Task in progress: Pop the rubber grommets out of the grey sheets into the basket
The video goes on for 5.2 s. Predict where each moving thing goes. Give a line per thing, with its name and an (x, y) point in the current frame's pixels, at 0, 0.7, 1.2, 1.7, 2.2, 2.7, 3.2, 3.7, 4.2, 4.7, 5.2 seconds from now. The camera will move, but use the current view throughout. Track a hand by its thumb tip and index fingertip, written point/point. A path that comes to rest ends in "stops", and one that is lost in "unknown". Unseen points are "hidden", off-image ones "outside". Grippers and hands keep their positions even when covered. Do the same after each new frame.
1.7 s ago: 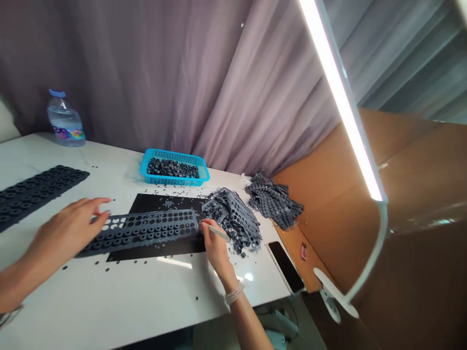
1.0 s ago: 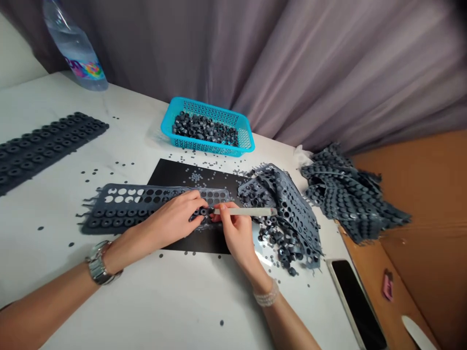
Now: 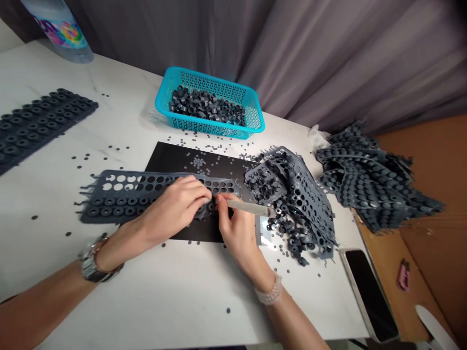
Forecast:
grey perforated rubber grommet sheet: (158, 196) (159, 196) (159, 196) (163, 196) (163, 196) (165, 199) stops
slim white craft knife: (244, 206) (272, 202) (270, 207) (252, 212) (250, 213) (246, 214) (249, 215) (248, 215) (259, 213) (276, 212) (244, 204)
small dark rubber grommet: (212, 205) (198, 178) (196, 183) hidden hidden hidden hidden hidden hidden hidden hidden
small dark rubber grommet: hidden hidden hidden (209, 208) (212, 207) (214, 208) (213, 209) (195, 179) (200, 183) hidden hidden
left hand: (206, 192)/(208, 200) (192, 181)/(194, 177) (188, 188)/(195, 176) (210, 207)/(215, 205) (210, 206)/(210, 212) (207, 208)/(211, 214) (208, 208)/(211, 215) (198, 184)/(198, 182) (195, 184)/(200, 181) (185, 171)/(189, 180) (202, 207)/(208, 202)
right hand: (221, 197)/(212, 203) (244, 185)/(232, 188) (240, 196)/(230, 201) (226, 203)/(216, 208) (223, 204)/(215, 210) (223, 205)/(214, 210) (223, 205)/(214, 209) (224, 205)/(215, 209) (240, 198)/(231, 198) (243, 193)/(234, 190) (219, 198)/(210, 205)

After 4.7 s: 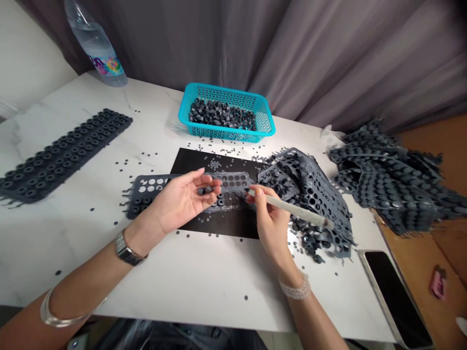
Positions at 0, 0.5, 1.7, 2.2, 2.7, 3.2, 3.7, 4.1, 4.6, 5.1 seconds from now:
grey perforated rubber grommet sheet: (190, 194) (189, 194) (192, 194) (192, 194) (192, 194) (192, 194) (192, 195) (194, 195) (202, 196) (202, 196)
slim white craft knife: (288, 207) (258, 200) (277, 200) (269, 186) (258, 189) (251, 191) (256, 193) (253, 194) (263, 191) (290, 192)
small dark rubber grommet: hidden (225, 201) (212, 178) (194, 182) hidden hidden hidden hidden hidden hidden
left hand: (206, 171)/(210, 179) (219, 203)/(224, 200) (211, 178)/(212, 179) (198, 178)/(200, 175) (223, 194)/(225, 187) (221, 193)/(221, 195) (220, 194)/(223, 196) (220, 194)/(223, 197) (203, 169)/(202, 169) (223, 179)/(224, 175)
right hand: (257, 190)/(248, 188) (235, 195)/(227, 202) (251, 190)/(240, 194) (243, 181)/(233, 190) (235, 186)/(228, 193) (231, 188)/(225, 194) (233, 188)/(227, 196) (230, 189)/(223, 196) (240, 184)/(231, 190) (266, 176)/(255, 178)

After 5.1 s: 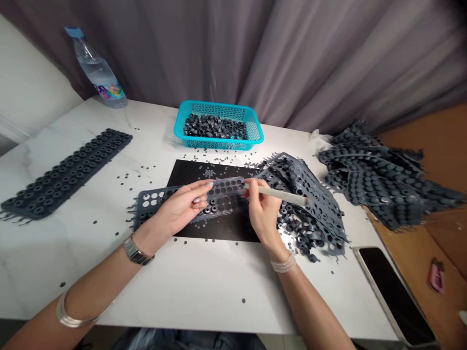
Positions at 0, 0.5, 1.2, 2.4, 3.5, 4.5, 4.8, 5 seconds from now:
slim white craft knife: (277, 193) (355, 203) (261, 193) (237, 200) (322, 201) (246, 201) (238, 206) (238, 206)
left hand: (215, 185)/(216, 182) (215, 140)/(218, 132) (210, 197)/(216, 196) (211, 197)/(214, 203) (249, 181)/(254, 171) (216, 206)/(216, 210) stops
right hand: (254, 181)/(245, 183) (324, 177)/(306, 175) (239, 187)/(232, 191) (220, 195)/(215, 201) (289, 178)/(277, 177) (225, 200)/(221, 210) (222, 202)/(219, 211) (222, 202)/(219, 212)

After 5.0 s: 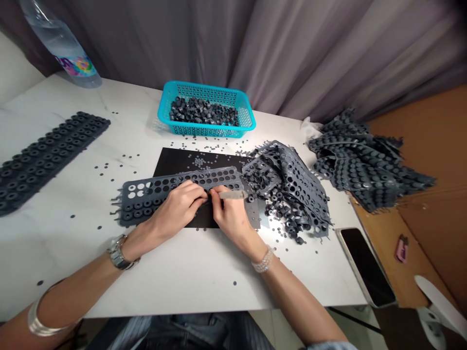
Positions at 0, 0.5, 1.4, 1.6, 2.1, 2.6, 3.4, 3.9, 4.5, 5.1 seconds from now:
grey perforated rubber grommet sheet: (182, 194) (183, 193) (183, 193) (183, 193) (183, 193) (177, 193) (175, 181) (181, 176) (183, 177) (185, 177)
slim white craft knife: (230, 194) (240, 191) (236, 193) (241, 192) (328, 193) (220, 219) (244, 171) (239, 173) (234, 173) (228, 171)
left hand: (204, 195)/(207, 202) (205, 195)/(208, 200) (198, 185)/(197, 184) (197, 182)/(197, 180) (236, 179)/(243, 148) (204, 168)/(204, 170) (198, 182)/(205, 179) (206, 179)/(210, 183) stops
right hand: (213, 191)/(210, 201) (217, 189)/(211, 197) (215, 189)/(210, 197) (218, 188)/(212, 195) (301, 166)/(286, 163) (217, 195)/(211, 185) (225, 162)/(219, 164) (221, 169)/(215, 179) (217, 171)/(213, 182) (215, 171)/(212, 181)

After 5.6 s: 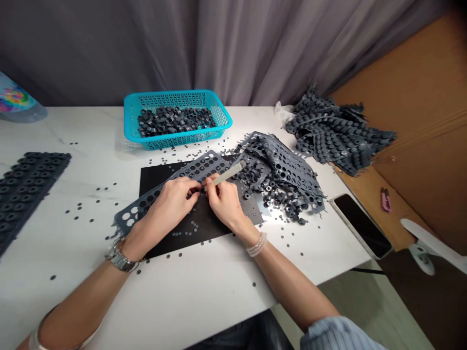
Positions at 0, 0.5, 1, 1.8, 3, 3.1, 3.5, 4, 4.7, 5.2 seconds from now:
slim white craft knife: (225, 175) (225, 176) (229, 175) (227, 177) (225, 173) (235, 172) (248, 169) (298, 175) (223, 171) (213, 174)
small dark rubber grommet: hidden hidden (199, 187) (201, 190) (160, 163) (173, 173) (186, 176) hidden hidden hidden
small dark rubber grommet: hidden hidden hidden hidden hidden hidden hidden hidden (196, 185) (186, 175)
left hand: (197, 191)/(203, 189) (198, 190)/(201, 192) (198, 189)/(201, 185) (198, 193)/(199, 191) (167, 170)/(166, 166) (173, 171)/(172, 169) (182, 177)/(181, 176) (220, 157)/(228, 143) (195, 188)/(198, 186) (196, 186)/(198, 192)
right hand: (208, 179)/(206, 193) (208, 179)/(204, 189) (212, 176)/(206, 187) (208, 180)/(209, 196) (208, 180)/(205, 190) (214, 174)/(209, 184) (226, 165)/(219, 175) (274, 155)/(263, 155) (205, 177)/(202, 190) (200, 181)/(196, 188)

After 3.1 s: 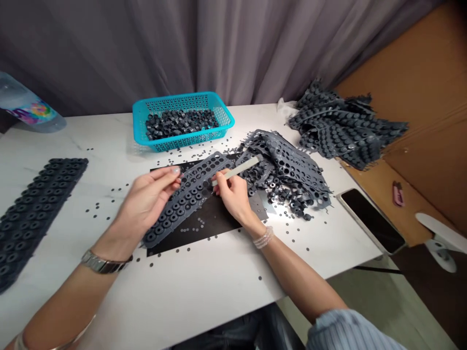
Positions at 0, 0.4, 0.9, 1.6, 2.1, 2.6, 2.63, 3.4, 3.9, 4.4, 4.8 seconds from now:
slim white craft knife: (238, 169) (251, 166) (300, 169) (227, 169) (218, 172) (229, 169) (233, 168) (247, 166) (228, 174) (224, 176) (222, 178)
small dark rubber grommet: (180, 172) (191, 174) hidden hidden hidden hidden hidden hidden hidden hidden hidden
small dark rubber grommet: hidden hidden hidden (202, 183) (191, 174) (177, 161) (179, 160) (181, 166) hidden hidden hidden
small dark rubber grommet: hidden hidden hidden hidden hidden hidden hidden hidden (204, 193) (203, 193) (193, 183)
left hand: (179, 170)/(179, 168) (188, 176)/(187, 174) (223, 155)/(230, 142) (200, 186)/(203, 184) (202, 184)/(203, 190) (176, 159)/(175, 157) (177, 160)/(177, 158) (176, 173)/(180, 160) (200, 196)/(203, 190) (201, 194)/(204, 193) (201, 192)/(206, 199)
right hand: (218, 172)/(213, 182) (229, 163)/(223, 172) (276, 150)/(265, 151) (209, 175)/(208, 187) (205, 179)/(201, 186) (212, 172)/(207, 183) (213, 170)/(208, 182) (222, 166)/(215, 176) (208, 182)/(208, 195) (207, 184)/(208, 197) (206, 185)/(205, 196)

